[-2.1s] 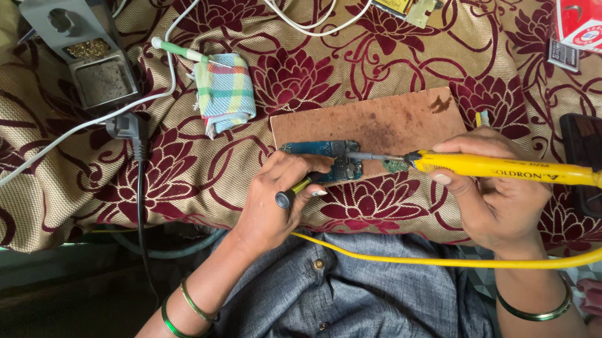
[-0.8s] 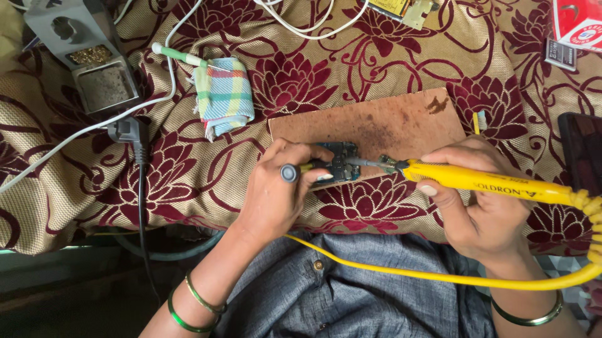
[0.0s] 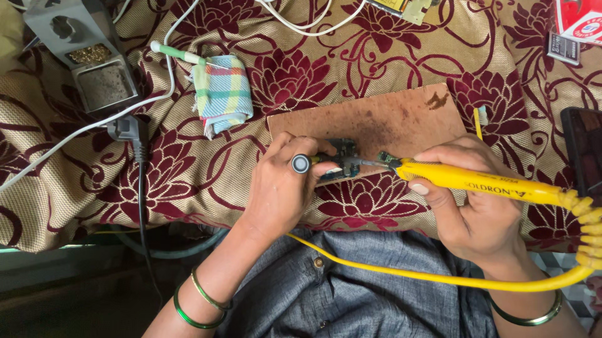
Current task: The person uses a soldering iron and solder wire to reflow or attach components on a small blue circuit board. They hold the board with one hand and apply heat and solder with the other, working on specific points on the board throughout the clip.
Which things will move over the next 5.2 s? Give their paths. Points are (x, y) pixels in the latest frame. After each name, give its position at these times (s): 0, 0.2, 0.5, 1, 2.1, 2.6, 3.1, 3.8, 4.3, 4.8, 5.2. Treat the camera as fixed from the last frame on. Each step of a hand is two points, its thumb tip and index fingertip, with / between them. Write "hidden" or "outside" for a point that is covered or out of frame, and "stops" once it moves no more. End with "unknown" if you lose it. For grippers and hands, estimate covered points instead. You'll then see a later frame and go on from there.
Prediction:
yellow soldering iron: (461, 179) (459, 182) (450, 197) (440, 163) (419, 105) (402, 130) (407, 91) (426, 115) (412, 101) (423, 94) (419, 97)
yellow screwdriver with black cap: (310, 161) (310, 158) (308, 152) (309, 146) (310, 136) (310, 134) (316, 137) stops
left hand: (336, 166)/(325, 153) (336, 163)/(324, 149) (331, 158)/(318, 144) (327, 155)/(313, 142) (319, 146)/(304, 140) stops
right hand: (414, 173)/(427, 152) (414, 174)/(428, 155) (407, 185)/(421, 167) (393, 161)/(407, 149) (387, 129)/(383, 117) (369, 155)/(366, 139) (371, 117)/(387, 110) (380, 130)/(395, 121) (369, 124)/(382, 115) (383, 114)/(401, 114) (377, 116)/(394, 115)

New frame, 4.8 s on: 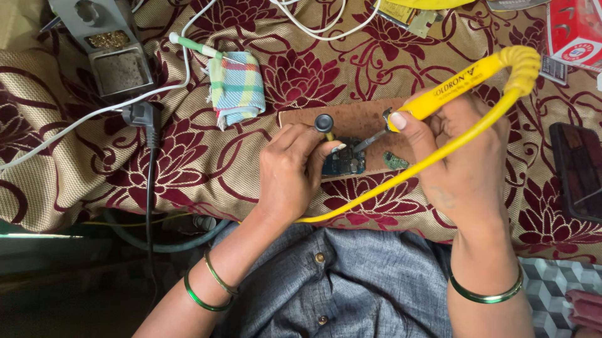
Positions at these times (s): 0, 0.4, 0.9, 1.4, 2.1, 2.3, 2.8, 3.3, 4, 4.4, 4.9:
yellow soldering iron: (435, 99) (433, 100) (417, 101) (415, 89) (441, 97) (446, 106) (439, 99) (454, 127) (460, 164) (470, 170) (465, 170)
right hand: (398, 114)/(413, 116) (392, 116)/(408, 116) (383, 125)/(391, 109) (380, 118)/(392, 107) (402, 105)/(414, 111) (409, 107)/(418, 112) (401, 106)/(411, 111) (417, 125)/(426, 127) (428, 157)/(438, 147) (437, 162)/(448, 152) (429, 160)/(439, 150)

